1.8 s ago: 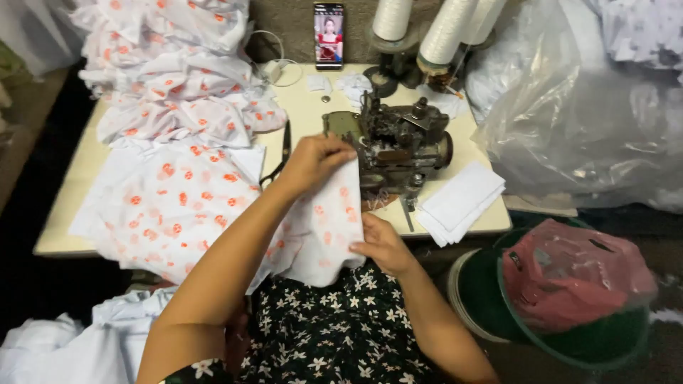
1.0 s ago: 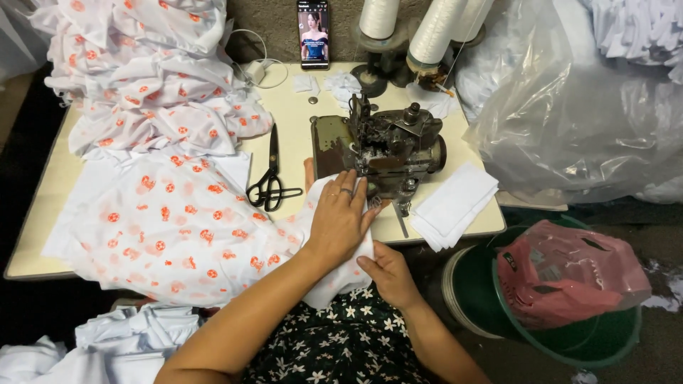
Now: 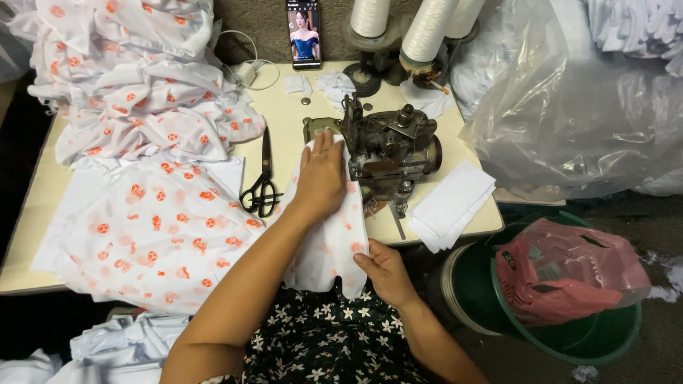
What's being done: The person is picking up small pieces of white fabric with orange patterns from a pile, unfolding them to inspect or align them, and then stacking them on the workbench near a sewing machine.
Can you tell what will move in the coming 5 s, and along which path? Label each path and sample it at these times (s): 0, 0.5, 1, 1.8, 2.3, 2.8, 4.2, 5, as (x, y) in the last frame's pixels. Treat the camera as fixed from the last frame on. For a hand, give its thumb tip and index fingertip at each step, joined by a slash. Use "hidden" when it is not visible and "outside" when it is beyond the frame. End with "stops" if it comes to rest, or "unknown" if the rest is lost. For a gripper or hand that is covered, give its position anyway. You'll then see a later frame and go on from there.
white fabric piece with orange print: (329, 226) (323, 213) (312, 197) (338, 239) (317, 255) (204, 261) (210, 256) (196, 271)
left hand: (342, 162)/(341, 144) (327, 122)/(320, 117) (287, 110)/(285, 114) (271, 231)/(264, 226) (187, 222)/(187, 223) (50, 164)/(70, 182) (204, 188)/(201, 193) (204, 241)/(199, 230)
right hand: (357, 254)/(347, 249) (359, 252)/(349, 246) (332, 235)/(323, 222) (395, 214)/(386, 207) (426, 250)/(429, 257) (286, 356)/(281, 337) (250, 274)/(241, 265) (248, 257)/(247, 237)

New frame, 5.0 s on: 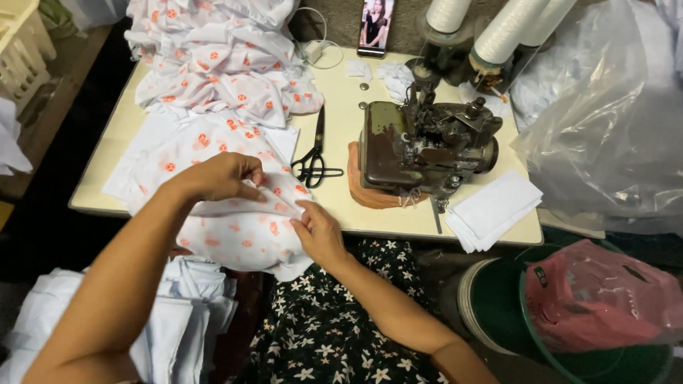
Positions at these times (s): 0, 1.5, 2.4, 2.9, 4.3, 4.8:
white fabric piece with orange print: (248, 224) (259, 216) (255, 218) (265, 220) (326, 245) (367, 248)
left hand: (260, 199)/(256, 188) (259, 161)/(266, 162) (252, 165)/(252, 161) (266, 155)/(261, 155) (266, 200)/(269, 200) (305, 219)/(298, 198)
right hand: (294, 222)/(297, 203) (303, 224)/(304, 207) (299, 239)/(299, 226) (295, 239)/(293, 230) (388, 250)/(389, 247) (437, 244)/(435, 244)

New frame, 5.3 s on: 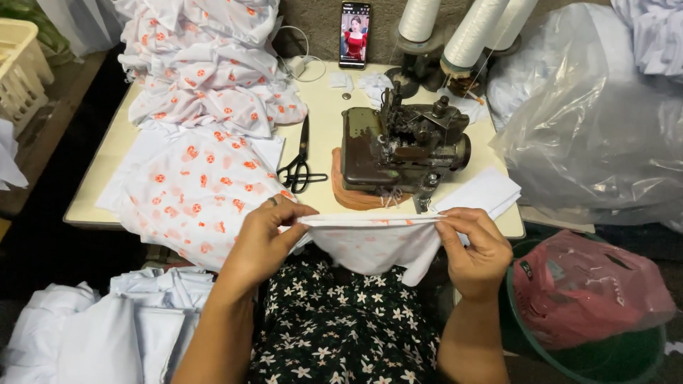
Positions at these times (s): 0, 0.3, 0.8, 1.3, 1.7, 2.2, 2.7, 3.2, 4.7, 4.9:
white fabric piece with orange print: (371, 240) (368, 230) (379, 235) (378, 235) (369, 231) (366, 231) (356, 232) (340, 211) (349, 209) (352, 205)
left hand: (306, 226)/(313, 211) (310, 206)/(310, 206) (327, 217)/(330, 203) (330, 215)/(331, 215) (318, 206)/(315, 196) (312, 201)/(302, 189) (292, 199)/(280, 177) (391, 132)/(392, 105) (383, 166)/(378, 142) (381, 157)/(376, 134)
right hand: (439, 220)/(440, 223) (441, 221)/(441, 224) (449, 219)/(449, 224) (456, 226)/(459, 231) (439, 229)/(439, 232) (438, 229)/(439, 232) (425, 235)/(433, 239) (373, 246)/(359, 221) (378, 237)/(366, 232) (378, 236)/(367, 229)

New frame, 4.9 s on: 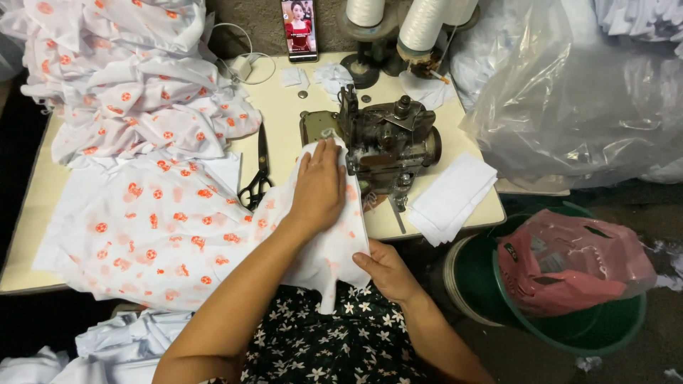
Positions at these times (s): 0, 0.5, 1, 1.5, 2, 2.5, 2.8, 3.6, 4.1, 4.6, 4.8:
white fabric piece with orange print: (320, 226) (325, 210) (322, 199) (295, 189) (340, 228) (368, 300) (354, 321) (286, 232) (270, 219) (270, 212) (268, 212)
left hand: (343, 170)/(335, 144) (333, 126)/(323, 105) (305, 95)/(304, 101) (243, 134)/(243, 142) (281, 236)/(280, 232) (298, 271)/(298, 248) (308, 263)/(295, 226) (341, 180)/(345, 173) (343, 201)/(351, 182) (349, 194)/(353, 178) (350, 192)/(354, 177)
right hand: (354, 254)/(341, 248) (358, 249)/(344, 240) (353, 248)/(340, 239) (318, 217)/(307, 209) (391, 207)/(374, 196) (455, 299)/(442, 304) (330, 268)/(327, 263) (339, 220)/(324, 211) (356, 196)/(354, 202) (346, 209)/(344, 209) (342, 213)/(339, 211)

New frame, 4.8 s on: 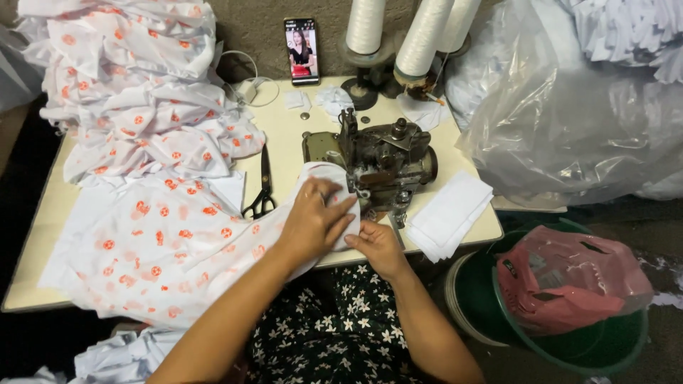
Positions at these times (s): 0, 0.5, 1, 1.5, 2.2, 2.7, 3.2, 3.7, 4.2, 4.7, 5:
white fabric piece with orange print: (272, 235) (273, 228) (271, 230) (275, 229) (278, 232) (281, 233) (282, 229) (285, 228) (287, 226) (291, 227) (295, 223)
right hand: (344, 235)/(342, 233) (342, 250)/(335, 237) (352, 253)/(345, 243) (348, 254)/(340, 243) (351, 259)/(345, 250) (348, 262)/(339, 250) (350, 261)/(341, 249) (344, 255)/(336, 243) (347, 254)/(342, 253) (347, 250)/(345, 249) (348, 248)/(347, 248)

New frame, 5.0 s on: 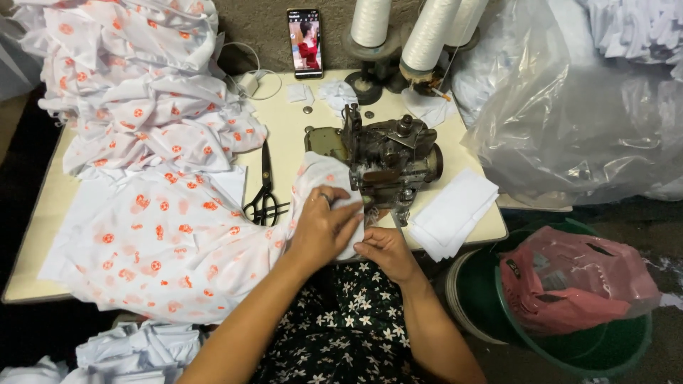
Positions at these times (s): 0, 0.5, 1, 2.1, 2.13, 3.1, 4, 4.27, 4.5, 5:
white fabric piece with orange print: (297, 219) (299, 216) (303, 218) (349, 247) (349, 250) (298, 327) (197, 215) stops
left hand: (359, 215)/(361, 205) (360, 222)/(360, 216) (362, 216)/(361, 205) (383, 244)/(379, 217) (386, 243)/(381, 216) (310, 332)/(306, 323) (259, 277)/(227, 243) (256, 308)/(231, 290) (242, 309)/(238, 305) (247, 306)/(242, 304)
right hand: (350, 244)/(349, 244) (353, 243)/(355, 246) (352, 244)/(351, 238) (406, 198)/(391, 199) (409, 196)/(396, 197) (300, 289)/(292, 263) (296, 261)/(295, 252) (295, 263)/(296, 253) (295, 264)/(295, 256) (292, 266)/(292, 261)

